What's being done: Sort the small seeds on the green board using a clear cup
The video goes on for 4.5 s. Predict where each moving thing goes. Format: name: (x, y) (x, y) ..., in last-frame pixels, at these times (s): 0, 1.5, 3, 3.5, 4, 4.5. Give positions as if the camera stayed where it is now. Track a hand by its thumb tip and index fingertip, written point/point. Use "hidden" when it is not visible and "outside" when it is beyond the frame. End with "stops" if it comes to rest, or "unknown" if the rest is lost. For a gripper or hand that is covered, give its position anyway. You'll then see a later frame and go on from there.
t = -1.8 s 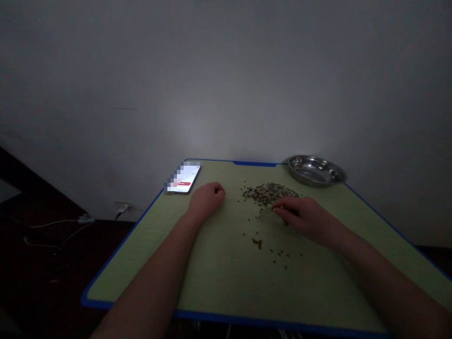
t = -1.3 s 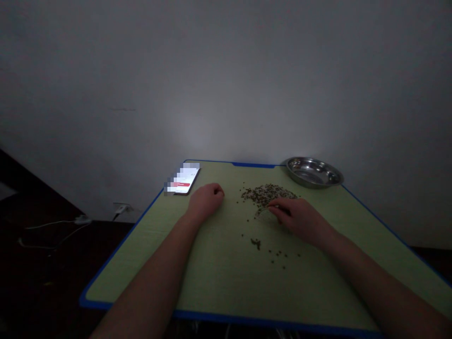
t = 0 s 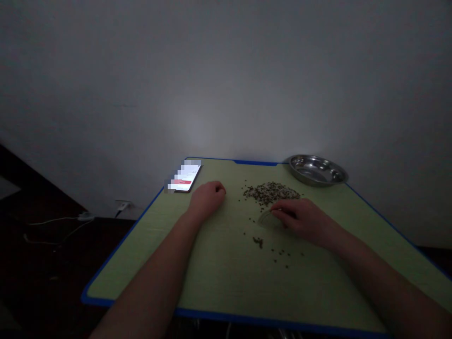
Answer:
clear plastic cup: (271, 220) (271, 220) (287, 212) (284, 208) (288, 215) (272, 194)
right hand: (274, 213)/(270, 217) (273, 209)/(272, 212) (285, 204)/(284, 208) (284, 198)/(282, 204) (288, 210)/(286, 211) (273, 191)/(270, 192)

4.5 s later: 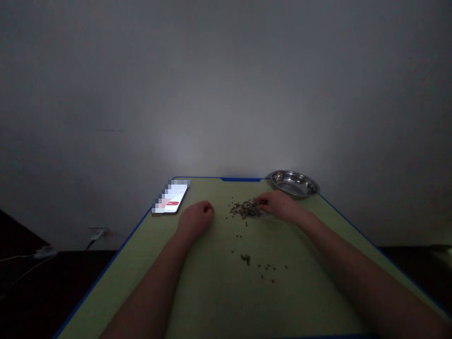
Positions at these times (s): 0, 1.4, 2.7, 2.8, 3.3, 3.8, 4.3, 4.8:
clear plastic cup: (258, 210) (300, 208) (281, 214) (281, 214) (278, 219) (281, 224) (281, 225) (277, 225)
left hand: (209, 211)/(212, 214) (204, 206)/(211, 204) (208, 208)/(213, 209) stops
right hand: (259, 207)/(256, 208) (299, 204)/(298, 205) (280, 211)/(280, 213) (280, 211)/(280, 214) (281, 216)/(282, 220) (285, 222)/(284, 225) (286, 223)/(283, 225) (281, 223)/(277, 224)

